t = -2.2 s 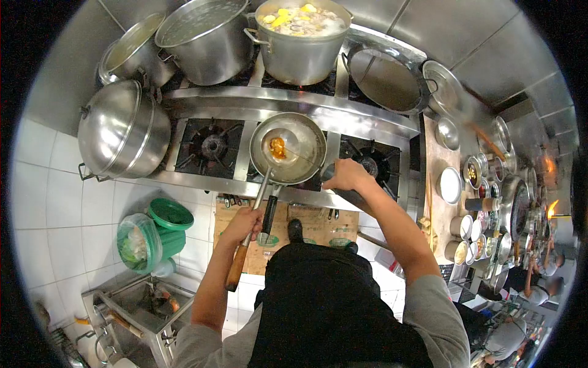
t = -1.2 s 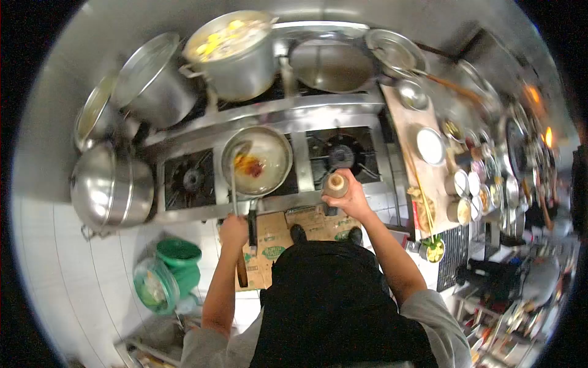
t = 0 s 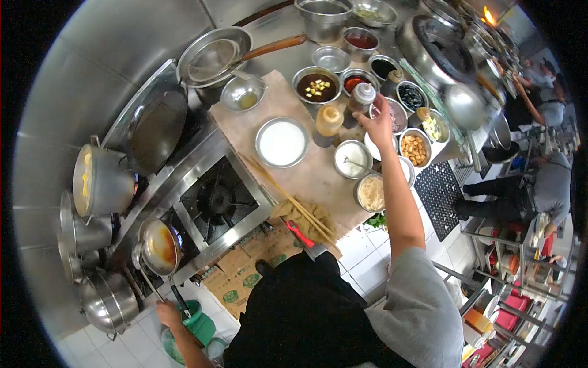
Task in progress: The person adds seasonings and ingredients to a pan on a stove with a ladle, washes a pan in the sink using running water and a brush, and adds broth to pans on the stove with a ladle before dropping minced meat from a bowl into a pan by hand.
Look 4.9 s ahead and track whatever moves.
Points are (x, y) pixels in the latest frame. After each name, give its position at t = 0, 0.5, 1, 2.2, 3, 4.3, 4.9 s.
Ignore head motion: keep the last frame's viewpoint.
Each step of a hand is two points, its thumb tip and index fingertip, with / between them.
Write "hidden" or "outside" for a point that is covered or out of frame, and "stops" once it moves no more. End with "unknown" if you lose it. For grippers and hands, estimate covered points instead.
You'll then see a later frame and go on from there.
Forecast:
long steel ladle with wooden handle: (154, 291) (154, 294) (159, 307) (162, 287) (145, 297) (248, 363) outside
dark sauce squeeze bottle with white cap: (359, 103) (405, 108) (210, 243) (222, 265) (375, 96) hidden hidden
left hand: (166, 298)/(162, 302) (167, 306)/(168, 313) (163, 312)/(169, 319) (168, 290)/(173, 296) (156, 306)/(153, 311) (255, 364)/(269, 356) outside
right hand: (358, 111)/(376, 98) (383, 114)/(390, 97) (177, 277)/(176, 253) (189, 297)/(187, 274) (365, 89)/(379, 70) outside/(261, 362) outside

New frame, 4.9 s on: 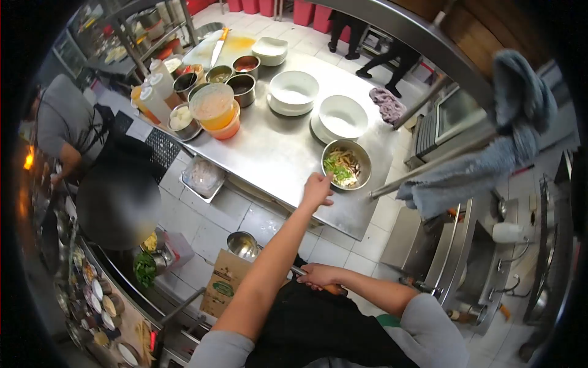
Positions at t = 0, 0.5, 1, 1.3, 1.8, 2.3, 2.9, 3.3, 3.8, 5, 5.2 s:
long steel ladle with wooden handle: (285, 265) (253, 289) outside outside outside outside outside outside outside outside outside
small steel ingredient bowl: (346, 165) (176, 336) outside outside outside outside (487, 218) hidden hidden hidden hidden
left hand: (330, 174)/(327, 178) (186, 321)/(187, 317) outside outside outside outside (484, 215)/(480, 216) (473, 294)/(471, 294) outside outside outside
right hand: (296, 280)/(302, 281) (269, 294)/(266, 291) outside outside outside outside (366, 367)/(363, 366) outside outside outside outside

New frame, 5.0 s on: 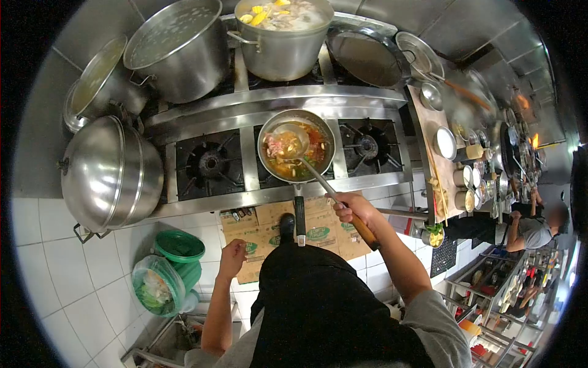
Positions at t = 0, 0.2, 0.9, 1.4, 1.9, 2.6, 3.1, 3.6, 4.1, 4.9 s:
long steel ladle with wooden handle: (322, 181) (332, 180) (337, 181) (349, 188) (437, 300) (424, 335) (426, 333) (459, 280) (358, 203) (351, 195)
translucent white squeeze bottle: hidden hidden hidden hidden (478, 348) (476, 339) (508, 323) (488, 264) (291, 196) (281, 191)
left hand: (243, 245)/(245, 243) (240, 244)/(242, 244) (250, 233)/(250, 231) (309, 235)/(309, 230) (451, 302)/(451, 298) (462, 341)/(469, 331) (489, 325)/(498, 317) (444, 237)/(443, 217) (289, 193)/(276, 172) (285, 199)/(269, 175)
right hand: (337, 194)/(333, 197) (345, 205)/(342, 199) (356, 212)/(356, 194) (352, 220)/(351, 214) (430, 310)/(424, 311) (422, 337)/(420, 336) (421, 340)/(418, 339) (457, 306)/(452, 299) (367, 218)/(363, 221) (361, 210)/(356, 211)

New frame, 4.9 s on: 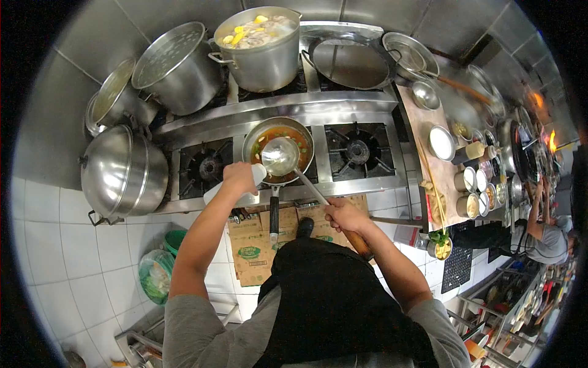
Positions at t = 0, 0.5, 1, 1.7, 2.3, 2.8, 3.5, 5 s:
long steel ladle with wooden handle: (315, 193) (312, 179) (310, 189) (310, 189) (366, 211) (406, 338) (395, 355) (370, 346)
translucent white squeeze bottle: (234, 184) (233, 173) (234, 170) (229, 169) (283, 184) (473, 330) (468, 362) (464, 358)
orange sauce squeeze bottle: (474, 349) (474, 349) (474, 349) (474, 349) (474, 349) (474, 349) (474, 349) (318, 309)
left hand: (256, 197)/(245, 175) (254, 185)/(244, 167) (252, 186)/(244, 167) (246, 182)/(240, 164) (288, 191)/(278, 161) (462, 331)/(472, 324) (462, 362)/(471, 356) (338, 297)/(348, 267)
right hand: (324, 208)/(322, 210) (325, 203)/(329, 193) (318, 206)/(316, 208) (319, 207)/(317, 206) (373, 239)/(365, 233) (394, 347)/(390, 343) (389, 356)/(389, 353) (366, 363)/(363, 362)

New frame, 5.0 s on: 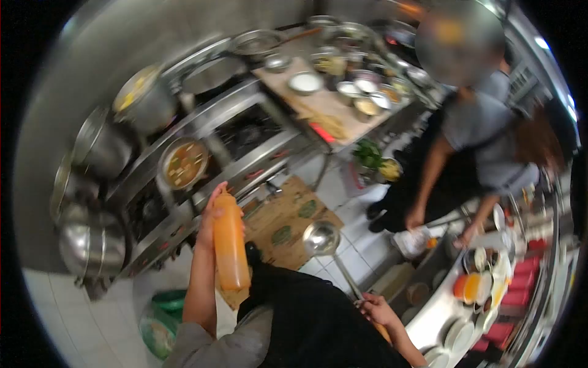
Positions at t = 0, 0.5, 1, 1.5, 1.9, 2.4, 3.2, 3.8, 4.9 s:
long steel ladle with wooden handle: (349, 281) (228, 180) (185, 172) (186, 178) (187, 180) (187, 180) (266, 176) (402, 277) (452, 218)
orange sauce squeeze bottle: (230, 241) (128, 186) (108, 173) (163, 209) (154, 201) (153, 200) (191, 153) (486, 195) (499, 226)
left hand: (220, 206)/(226, 184) (115, 166)/(112, 155) (109, 169)/(88, 155) (172, 194)/(167, 185) (162, 198)/(158, 183) (161, 196)/(156, 177) (196, 151)/(192, 117) (494, 202)/(498, 188) (507, 171)/(507, 170)
right hand: (361, 303)/(357, 303) (240, 204)/(238, 201) (194, 180)/(196, 185) (192, 186)/(195, 192) (192, 189)/(195, 194) (192, 188)/(195, 192) (274, 185)/(265, 190) (396, 282)/(393, 286) (471, 231)/(470, 230)

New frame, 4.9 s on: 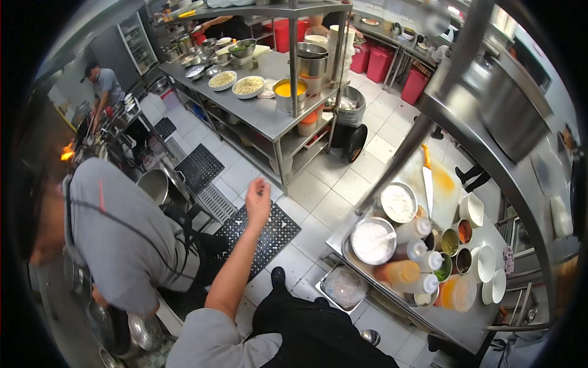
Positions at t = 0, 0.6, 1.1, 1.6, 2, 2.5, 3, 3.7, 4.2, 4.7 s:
long steel ladle with wooden handle: (371, 342) hidden hidden (296, 240) (302, 187) (310, 172) (303, 165) (291, 148) (293, 189) (278, 258)
small glass seasoning shaker: (254, 63) (254, 63) (254, 63) (248, 63) (241, 63) (323, 132) (317, 133) (273, 106) (272, 65) hidden
left hand: (268, 184)/(264, 179) (250, 79)/(245, 78) (258, 71)/(248, 68) (257, 69)/(252, 64) (246, 67)/(245, 64) (314, 137)/(323, 133) (311, 136)/(319, 134) (268, 114)/(278, 108) (276, 67)/(276, 66) (295, 100)/(300, 96)
right hand: (375, 276)/(372, 280) (350, 261)/(347, 265) (334, 178)/(331, 182) (291, 244)/(290, 250) (296, 196)/(289, 198) (297, 183)/(296, 183) (291, 176)/(289, 177) (284, 159)/(283, 161) (288, 194)/(279, 200) (275, 258)/(271, 258)

